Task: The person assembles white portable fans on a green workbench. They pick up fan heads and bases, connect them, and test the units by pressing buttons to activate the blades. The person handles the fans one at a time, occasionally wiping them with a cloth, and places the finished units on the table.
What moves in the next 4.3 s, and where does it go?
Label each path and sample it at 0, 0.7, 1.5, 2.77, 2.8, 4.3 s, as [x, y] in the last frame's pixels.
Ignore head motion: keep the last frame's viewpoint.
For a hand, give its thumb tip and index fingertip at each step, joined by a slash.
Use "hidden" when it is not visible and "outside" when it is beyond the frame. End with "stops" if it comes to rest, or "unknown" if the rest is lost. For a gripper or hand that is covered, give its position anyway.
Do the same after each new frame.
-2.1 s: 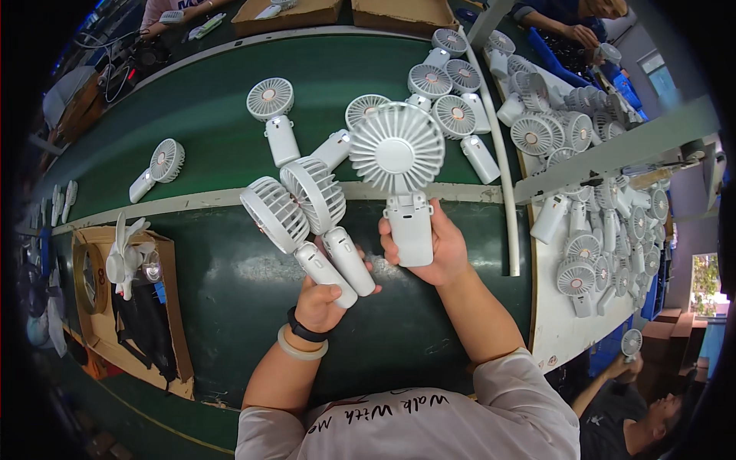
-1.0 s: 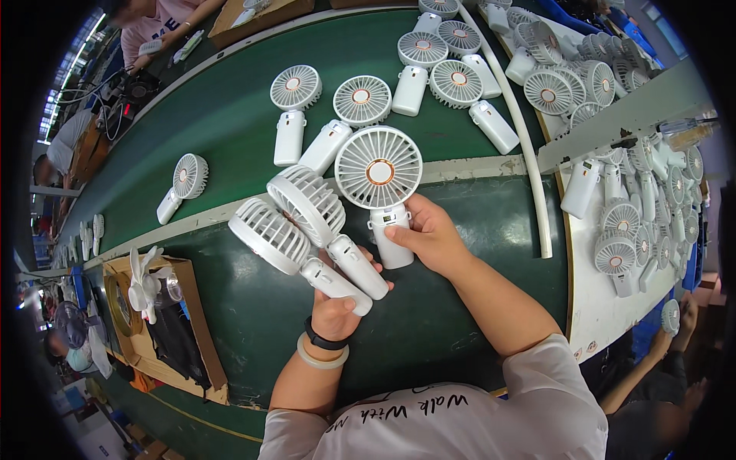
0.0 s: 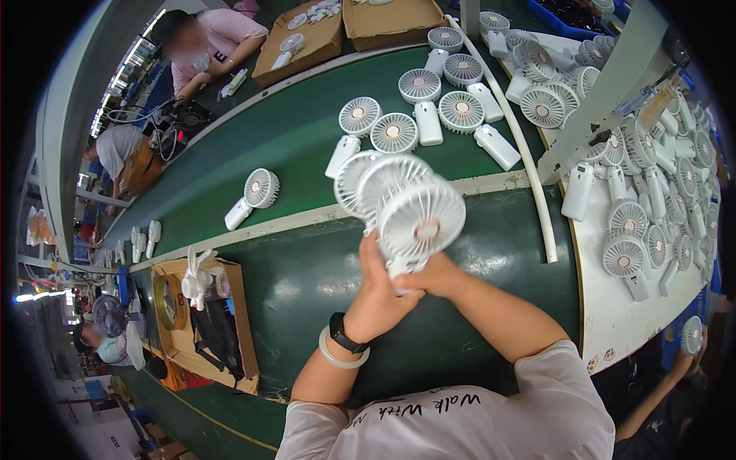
pair of white portable fans: [374, 201] [449, 175] [639, 247] hidden hidden hidden
white portable fan: [414, 236] [496, 178] [662, 278] hidden hidden hidden
white portable fan: [352, 133] [333, 153] [308, 280] [257, 274] stops
white portable fan: [389, 139] [363, 174] [333, 285] [374, 277] [378, 278] [374, 224]
white portable fan: [254, 197] [254, 197] [254, 197] [254, 197] [254, 197] [368, 162]
left hand: [419, 292]/[381, 232] [354, 212]/[335, 187] [324, 328]/[337, 307] [393, 314]/[392, 278] [400, 318]/[392, 282] [386, 245]/[388, 224]
right hand: [395, 281]/[383, 233] [517, 197]/[451, 181] [659, 299]/[637, 248] [619, 264]/[628, 252] [589, 263]/[591, 251] [437, 170]/[406, 170]

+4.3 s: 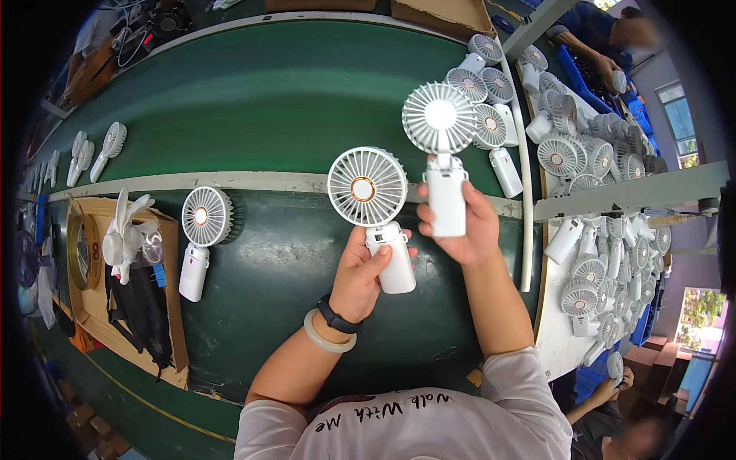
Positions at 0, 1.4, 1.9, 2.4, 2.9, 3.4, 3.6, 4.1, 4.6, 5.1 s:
white portable fan: [201, 239] [201, 239] [201, 239] [201, 239] [201, 239] [201, 239] [201, 239] [205, 230] [268, 201] [376, 191]
white portable fan: [376, 215] outside hidden hidden hidden outside stops
white portable fan: [443, 155] [420, 177] [418, 188] [417, 188] [420, 187] [417, 187] [415, 180] outside [457, 8] [457, 8]
left hand: [389, 244]/[389, 218] outside [374, 265]/[359, 234] [402, 270]/[388, 231] [405, 275]/[388, 236] [402, 290]/[395, 251] [293, 282]/[269, 244] [214, 273]/[192, 249] [266, 244]/[250, 216] [352, 229]/[379, 212]
right hand: [469, 182]/[430, 167] [432, 204]/[418, 183] [425, 218]/[422, 190] [424, 217]/[420, 192] [427, 215]/[422, 193] [425, 213]/[422, 189] [421, 216]/[424, 184] [451, 49]/[455, 30] [395, 213]/[389, 197] [407, 211]/[397, 189]

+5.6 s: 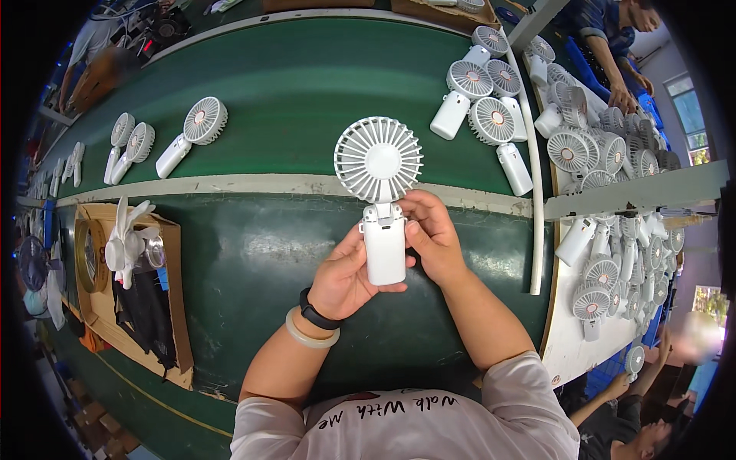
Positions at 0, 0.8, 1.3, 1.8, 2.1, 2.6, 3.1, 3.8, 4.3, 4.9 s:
white portable fan: [381, 195] [366, 216] [359, 212] [354, 210] [343, 207] [337, 209] [369, 204] [333, 211] stops
white portable fan: [461, 95] [461, 95] [461, 88] [424, 147] [415, 162] [431, 163] [436, 166] [419, 183] [425, 182] [376, 208]
left hand: [364, 241]/[386, 214] [381, 244]/[377, 215] [375, 246]/[368, 213] [372, 241]/[365, 210] [374, 245]/[352, 211] [387, 258]/[374, 232] [398, 266]/[387, 247] [385, 267]/[375, 222] [386, 270]/[371, 212] [356, 288]/[374, 214]
right hand: [407, 224]/[401, 193] [401, 215]/[396, 203] [428, 123]/[440, 111] [449, 205]/[435, 162] [433, 244]/[413, 182] [447, 239]/[420, 191] [449, 190]/[418, 178] [409, 215]/[404, 192] [413, 213]/[411, 188] [390, 266]/[380, 218]

